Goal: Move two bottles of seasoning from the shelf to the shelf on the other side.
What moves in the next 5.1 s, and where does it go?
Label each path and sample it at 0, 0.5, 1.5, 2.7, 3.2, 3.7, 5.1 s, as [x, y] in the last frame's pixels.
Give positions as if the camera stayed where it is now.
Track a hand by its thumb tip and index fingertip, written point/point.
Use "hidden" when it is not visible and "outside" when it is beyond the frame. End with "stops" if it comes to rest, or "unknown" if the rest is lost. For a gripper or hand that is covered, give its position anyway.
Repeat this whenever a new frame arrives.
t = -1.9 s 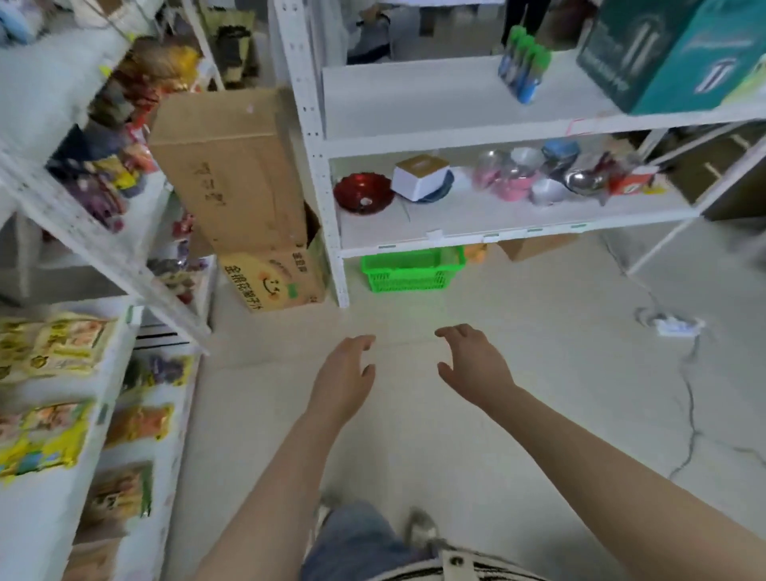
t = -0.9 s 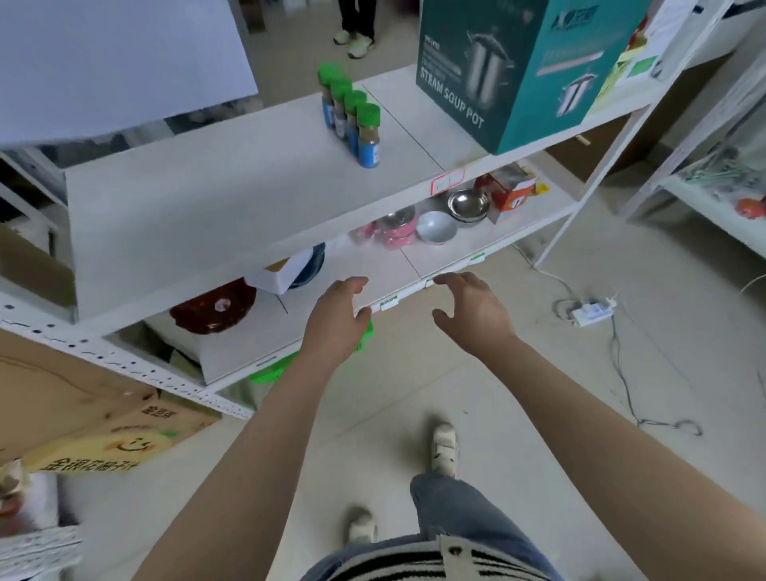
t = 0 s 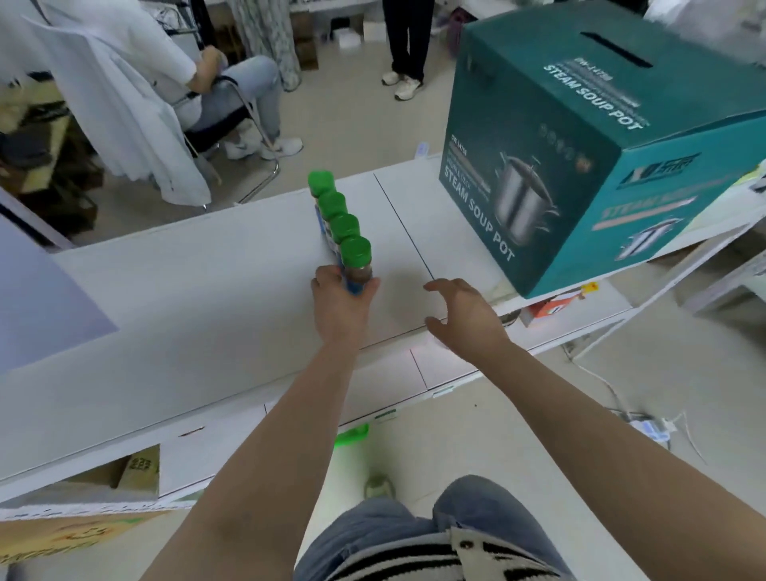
green-capped seasoning bottle with blue label: [357, 265] [305, 307] [299, 313] outside hidden hidden hidden
green-capped seasoning bottle with blue label: [343, 240] [343, 240] [348, 261] outside outside hidden hidden
left hand: [377, 279]/[345, 276] [317, 309]/[309, 309] [304, 317]/[305, 310] outside unknown
right hand: [428, 317]/[426, 283] [366, 277]/[372, 244] [349, 286]/[352, 265] outside outside unknown

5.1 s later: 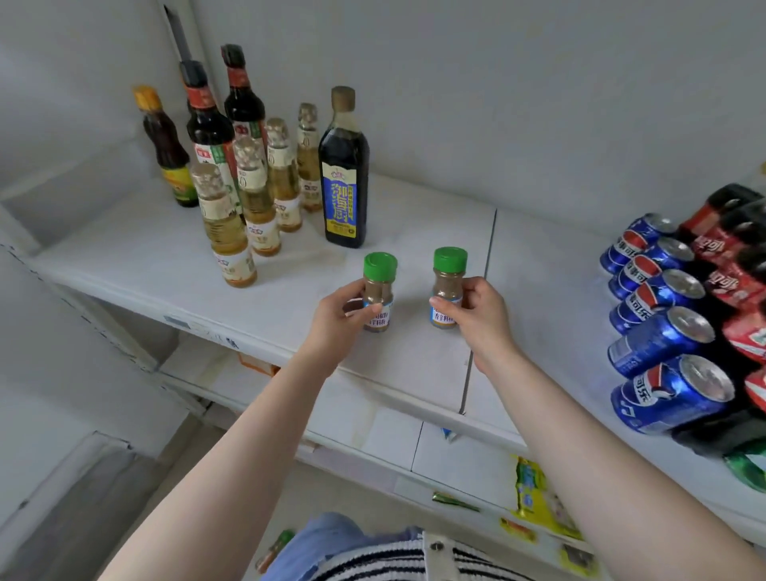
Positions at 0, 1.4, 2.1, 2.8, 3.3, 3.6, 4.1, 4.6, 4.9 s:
green-capped seasoning bottle with blue label: [378, 292] [385, 271] [410, 236] [413, 233] [413, 242] [413, 242] hidden hidden hidden
green-capped seasoning bottle with blue label: [446, 287] [421, 208] [424, 203] [424, 203] [424, 203] [424, 203] hidden hidden hidden
left hand: [376, 309]/[377, 288] [381, 289]/[384, 265] [404, 253]/[402, 233] [405, 267]/[393, 243] [410, 334]/[415, 301] [452, 519]/[479, 482] outside unknown
right hand: [432, 303]/[449, 288] [407, 221]/[424, 212] [440, 253]/[452, 243] [439, 261]/[450, 251] [470, 347]/[482, 328] [487, 547]/[512, 521] outside unknown

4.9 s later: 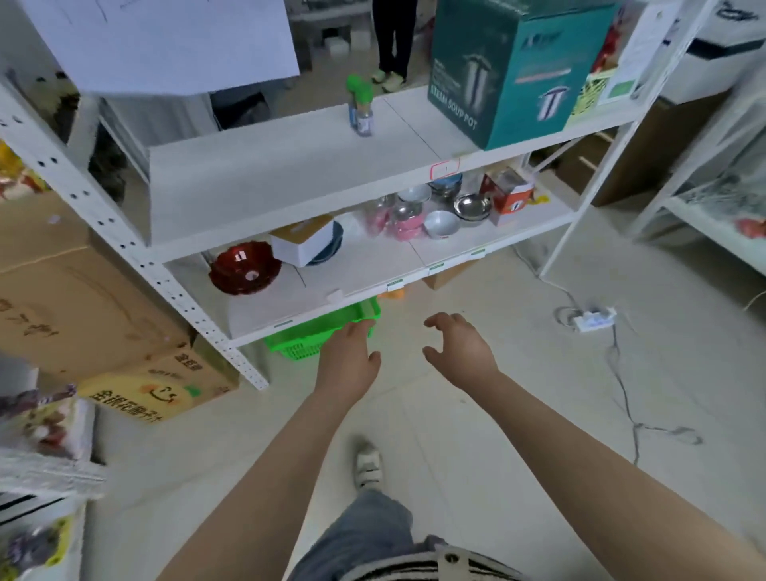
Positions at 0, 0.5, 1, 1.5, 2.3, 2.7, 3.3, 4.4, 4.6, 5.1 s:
green-capped seasoning bottle with blue label: [365, 111] [365, 111] [365, 111] [365, 111] [357, 118] [328, 120] [330, 133] [230, 571] outside outside
green-capped seasoning bottle with blue label: [354, 101] [354, 101] [354, 101] [354, 101] [354, 101] [353, 100] [367, 112] [255, 447] outside outside
left hand: [375, 350]/[371, 317] [385, 216]/[384, 195] [393, 156]/[385, 141] [365, 123]/[351, 114] [365, 124]/[355, 122] [336, 113]/[328, 121] [338, 132]/[336, 135] [247, 550]/[238, 561] outside outside
right hand: [427, 346]/[429, 319] [430, 224]/[434, 207] [427, 152]/[423, 140] [390, 128]/[389, 119] [388, 123]/[386, 115] [356, 111]/[359, 86] [366, 112]/[364, 113] [250, 453]/[252, 454] outside outside

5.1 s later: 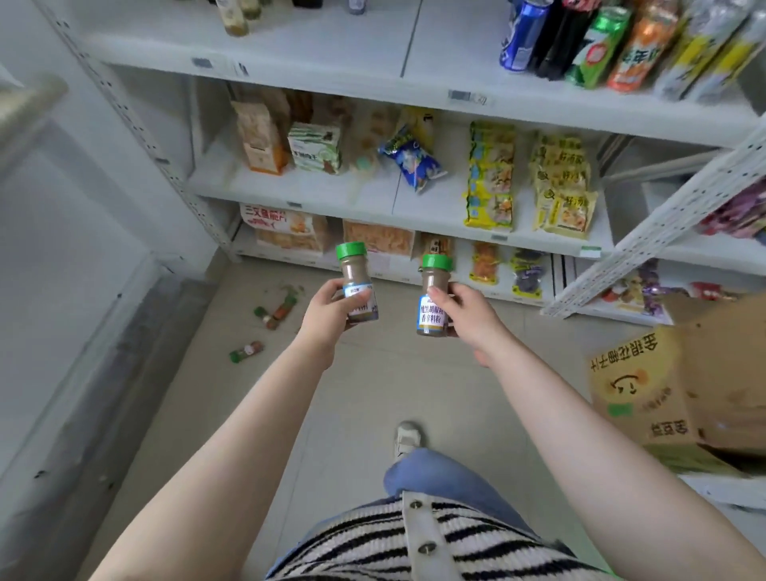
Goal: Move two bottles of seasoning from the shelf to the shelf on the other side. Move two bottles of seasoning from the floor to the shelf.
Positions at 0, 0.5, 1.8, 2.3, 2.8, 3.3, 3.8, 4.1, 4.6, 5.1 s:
green-capped seasoning bottle with blue label: [357, 281] [321, 107] outside stops
green-capped seasoning bottle with blue label: [434, 295] [383, 124] outside [377, 6] [345, 7] [345, 12] stops
left hand: [367, 294]/[363, 286] [331, 116]/[327, 114] [357, 15]/outside [358, 14]/outside outside [322, 2]/[327, 6] [295, 20]/[301, 10] [267, 103]/[273, 94] [218, 257]/[223, 251] [167, 296]/[173, 293]
right hand: [428, 288]/[427, 293] [380, 119]/[379, 128] outside [374, 5]/[376, 7] [338, 17]/[345, 7] [337, 21]/[346, 13] [342, 26]/[354, 15] [301, 102]/[303, 88] [257, 238]/[259, 230] [235, 284]/[245, 280]

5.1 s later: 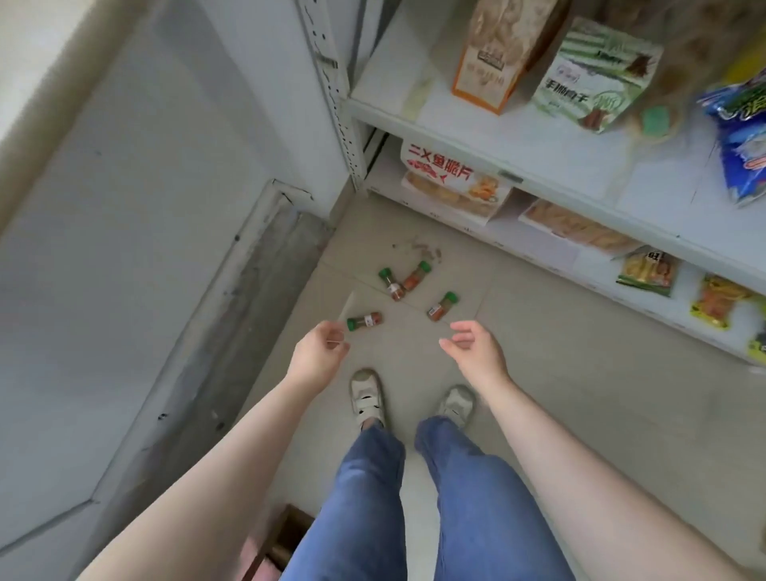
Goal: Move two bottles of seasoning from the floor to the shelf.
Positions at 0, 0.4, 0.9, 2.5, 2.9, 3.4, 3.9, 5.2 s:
green-capped seasoning bottle with orange label: [365, 321] [365, 321] [363, 321] [715, 287] outside outside outside outside
green-capped seasoning bottle with orange label: [442, 307] [442, 307] [444, 307] outside outside outside outside outside
left hand: [343, 345]/[345, 331] [365, 328]/[364, 322] [372, 312]/[373, 322] [710, 312]/[722, 312] outside outside outside outside
right hand: [439, 341]/[449, 330] [432, 320]/[441, 316] [435, 303]/[449, 309] outside outside outside outside outside

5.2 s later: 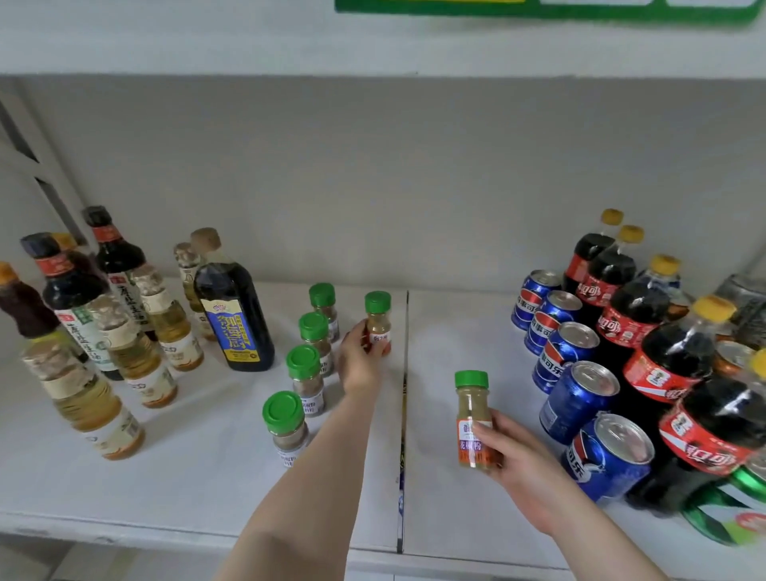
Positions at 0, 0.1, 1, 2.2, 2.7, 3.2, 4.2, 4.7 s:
green-capped seasoning bottle with orange label: [475, 419] [472, 417] [452, 395] [376, 344] [372, 344] [369, 345] [369, 345] hidden
left hand: [382, 342]/[379, 325] [380, 340]/[381, 324] [380, 367]/[368, 331] [369, 379]/[370, 337] [370, 392]/[374, 346] [378, 418]/[373, 369] outside outside
right hand: [467, 431]/[461, 412] [470, 427]/[459, 408] [445, 407]/[439, 388] [367, 365]/[374, 342] [369, 370]/[373, 349] [391, 403]/[399, 376] outside outside

